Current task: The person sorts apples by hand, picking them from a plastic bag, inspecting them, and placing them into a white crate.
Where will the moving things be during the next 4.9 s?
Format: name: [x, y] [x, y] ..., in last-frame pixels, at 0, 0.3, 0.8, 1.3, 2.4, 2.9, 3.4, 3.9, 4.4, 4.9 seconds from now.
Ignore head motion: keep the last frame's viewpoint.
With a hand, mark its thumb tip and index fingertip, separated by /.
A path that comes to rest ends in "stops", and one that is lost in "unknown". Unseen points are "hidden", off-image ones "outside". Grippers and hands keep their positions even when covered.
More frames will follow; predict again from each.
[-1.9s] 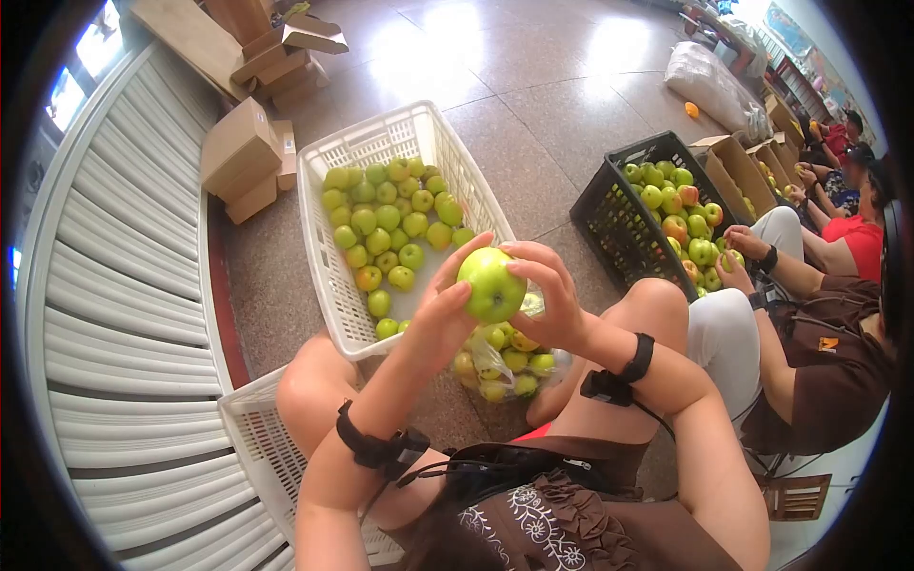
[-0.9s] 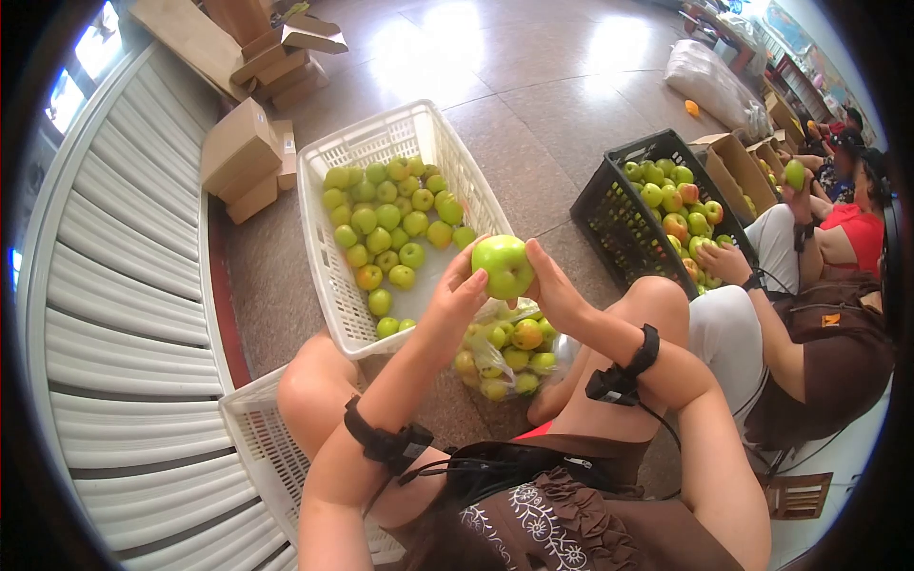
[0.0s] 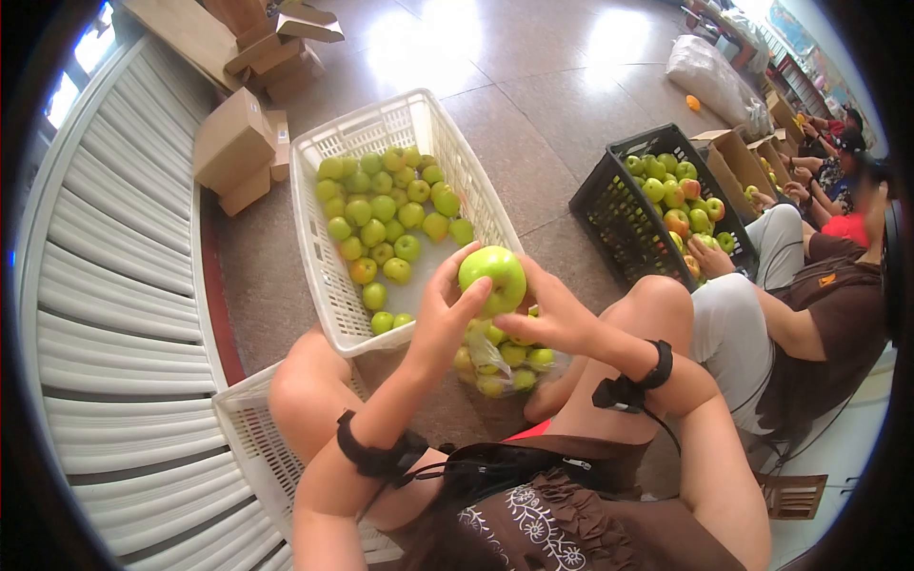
large green apple: [491, 280] [500, 313] [512, 324] [514, 321] [514, 318] [515, 315] [514, 317] [517, 322] stops
left hand: [486, 277]/[481, 247] [505, 299]/[505, 285] [489, 300]/[518, 292] [503, 315]/[511, 285] [512, 320]/[509, 290] [496, 316]/[512, 281] [502, 316]/[513, 283] [511, 327]/[511, 286] [541, 334]/[523, 293] [498, 303]/[524, 293]
right hand: [496, 326]/[499, 259] [500, 346]/[497, 268] [515, 351]/[500, 284] [514, 341]/[500, 277] [518, 339]/[497, 270] [516, 336]/[498, 270] [514, 337]/[496, 272] [518, 340]/[500, 275] [523, 344]/[503, 277] [520, 352]/[502, 278]

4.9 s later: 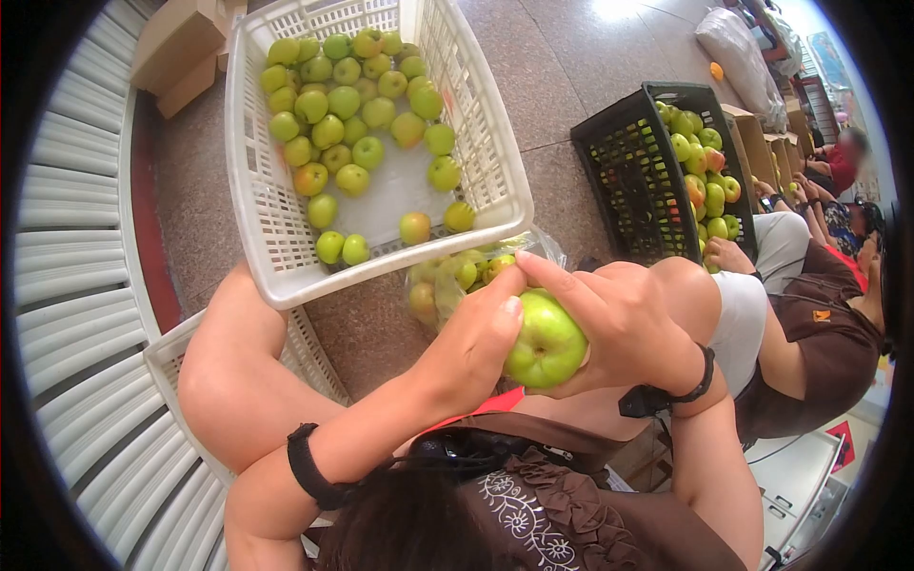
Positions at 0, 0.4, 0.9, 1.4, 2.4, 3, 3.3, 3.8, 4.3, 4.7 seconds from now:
large green apple: [543, 338] [547, 340] [553, 337] [550, 334] [541, 317] [767, 129] hidden hidden hidden hidden
left hand: [524, 305]/[549, 272] [544, 347]/[555, 268] [546, 383]/[554, 264] [542, 372]/[546, 255] [540, 331]/[538, 255] [498, 230]/[506, 246] [495, 218]/[497, 244] [532, 263]/[525, 291] [466, 270]/[462, 226] [249, 287]/[243, 216]
right hand: [535, 370]/[532, 258] [534, 377]/[535, 254] [538, 373]/[538, 252] [538, 342]/[530, 259] [539, 338]/[522, 246] [756, 134]/[776, 117] [712, 174]/[713, 193] [714, 152]/[724, 165] [345, 158]/[327, 153] [348, 184]/[342, 180]

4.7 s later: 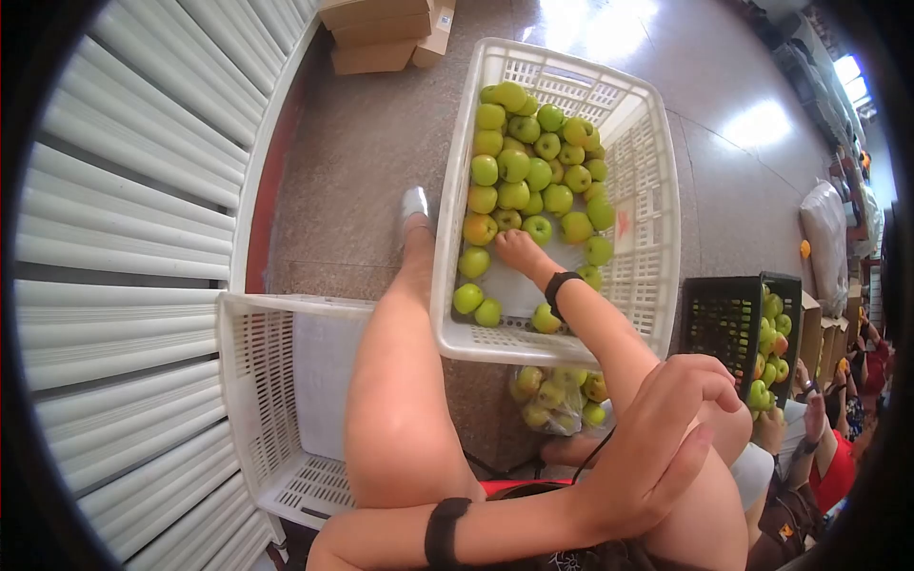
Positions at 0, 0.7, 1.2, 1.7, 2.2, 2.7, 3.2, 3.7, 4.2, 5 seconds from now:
yellow-green apple: [506, 243] [716, 425] [737, 402] [730, 399] [739, 394] [732, 407] [783, 340] [756, 352] hidden hidden
left hand: [700, 430]/[722, 398] [701, 445]/[722, 445] [700, 417]/[721, 404] [698, 417]/[716, 406] [709, 428]/[722, 374] [698, 419]/[707, 384] [681, 418]/[699, 397] [678, 423]/[691, 404] [690, 441]/[713, 417] [697, 422]/[720, 387]
right hand: [510, 251]/[505, 244] [685, 431]/[739, 388] [767, 395]/[720, 387] [759, 385]/[709, 388] [712, 423]/[773, 369] [711, 420]/[761, 391] [775, 343]/[795, 339] [752, 348]/[761, 358] [701, 220]/[703, 204] [590, 256]/[597, 230]

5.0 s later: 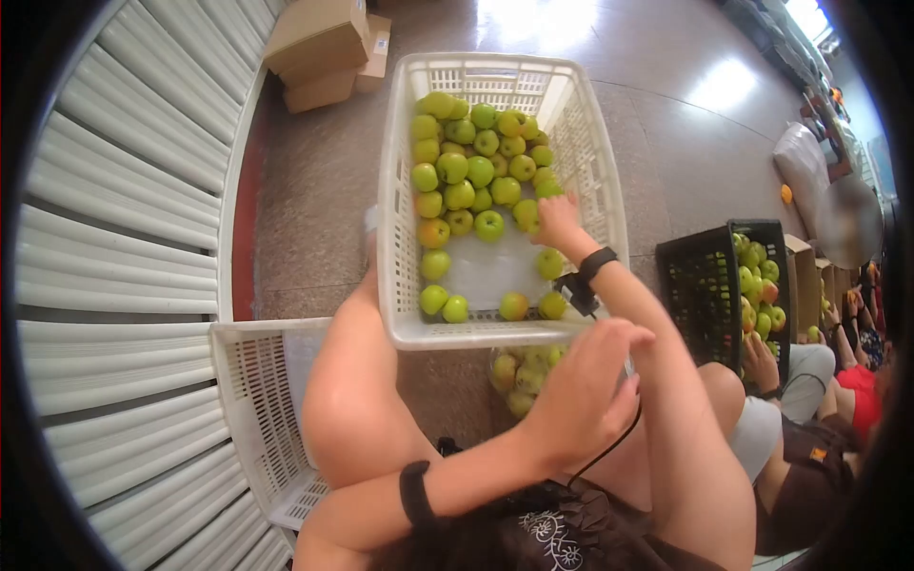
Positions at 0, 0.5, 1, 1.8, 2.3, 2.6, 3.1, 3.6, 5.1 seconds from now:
green apple with faint blush: [551, 223] [671, 385] [650, 381] [627, 375] [642, 360] [649, 352] [751, 277] [757, 335] hidden
left hand: [629, 378]/[645, 337] [652, 401]/[660, 339] [656, 422]/[673, 353] [603, 333]/[645, 365] [614, 344]/[645, 368] [605, 336]/[649, 371] [633, 362]/[637, 344] [615, 353]/[619, 346] [567, 326]/[558, 307]
right hand: [538, 238]/[542, 212] [681, 415]/[685, 337] [669, 342]/[618, 344] [668, 390]/[643, 340] [691, 348]/[637, 330] [693, 335]/[640, 327] [741, 295]/[759, 252] [752, 328]/[757, 335] [541, 200]/[536, 189]

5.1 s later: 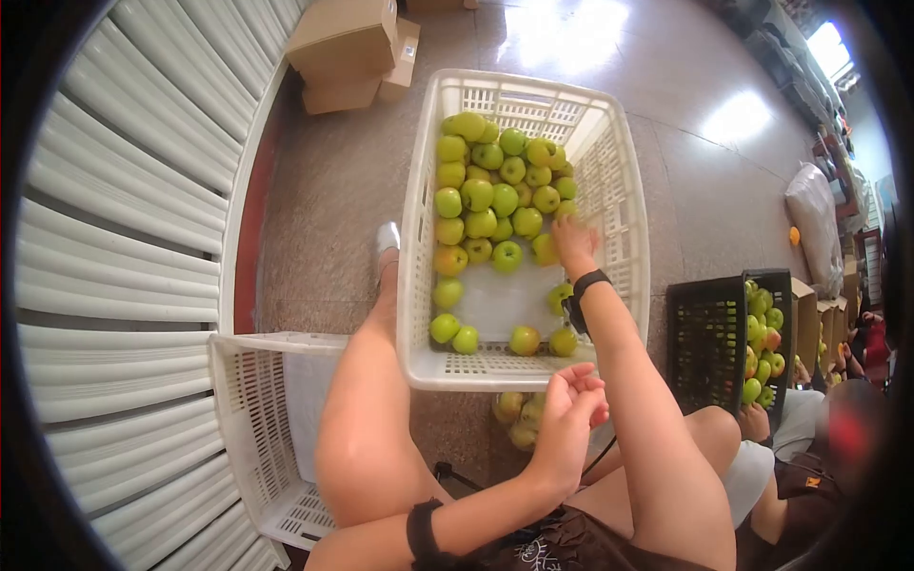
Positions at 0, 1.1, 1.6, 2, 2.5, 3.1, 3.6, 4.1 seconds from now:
oblong green apple with blush: [570, 220] [680, 435] [670, 421] [637, 447] [639, 400] [629, 430] [670, 406] [653, 411]
left hand: [601, 391]/[591, 368] [675, 481]/[700, 404] [682, 450]/[676, 387] [635, 391]/[668, 407] [599, 370]/[639, 360] [618, 382]/[663, 370] [622, 385]/[670, 378] [609, 377]/[664, 379]
right hand: [564, 236]/[560, 225] [715, 402]/[663, 406] [708, 403]/[671, 400] [689, 409]/[659, 405] [657, 426]/[667, 382] [653, 450]/[656, 401] [657, 436]/[683, 379] [677, 425]/[671, 385]

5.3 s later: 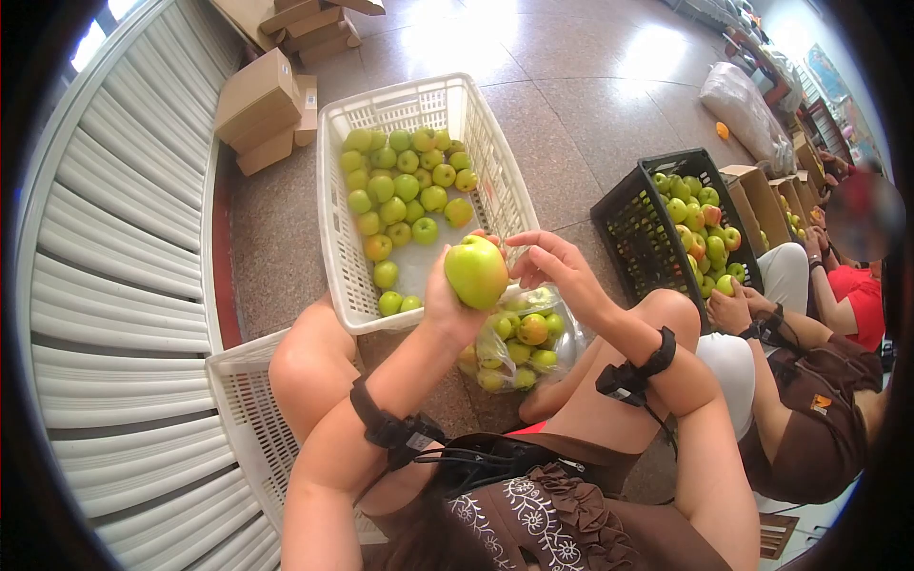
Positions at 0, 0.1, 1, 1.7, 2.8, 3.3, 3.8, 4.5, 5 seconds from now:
oblong green apple with blush: [476, 271] [476, 269] [703, 174] [662, 181] stops
small bright green apple: [411, 304] [411, 304] [411, 304] [411, 304] [411, 304] [411, 304] [419, 304] [564, 218] [577, 287]
left hand: [451, 243]/[477, 233] [450, 244]/[472, 231] [459, 259]/[475, 247] [482, 269]/[495, 262] [437, 194]/[437, 175] [428, 270]/[420, 262] [417, 314]/[419, 300] [556, 206]/[564, 214] [547, 275]/[596, 287]
right hand: [532, 250]/[511, 245] [526, 257]/[506, 248] [708, 160]/[702, 165] [663, 165]/[671, 184] [603, 176]/[584, 159] [597, 201]/[584, 191] [606, 193]/[595, 191] [629, 183]/[619, 176] [614, 262]/[569, 251]

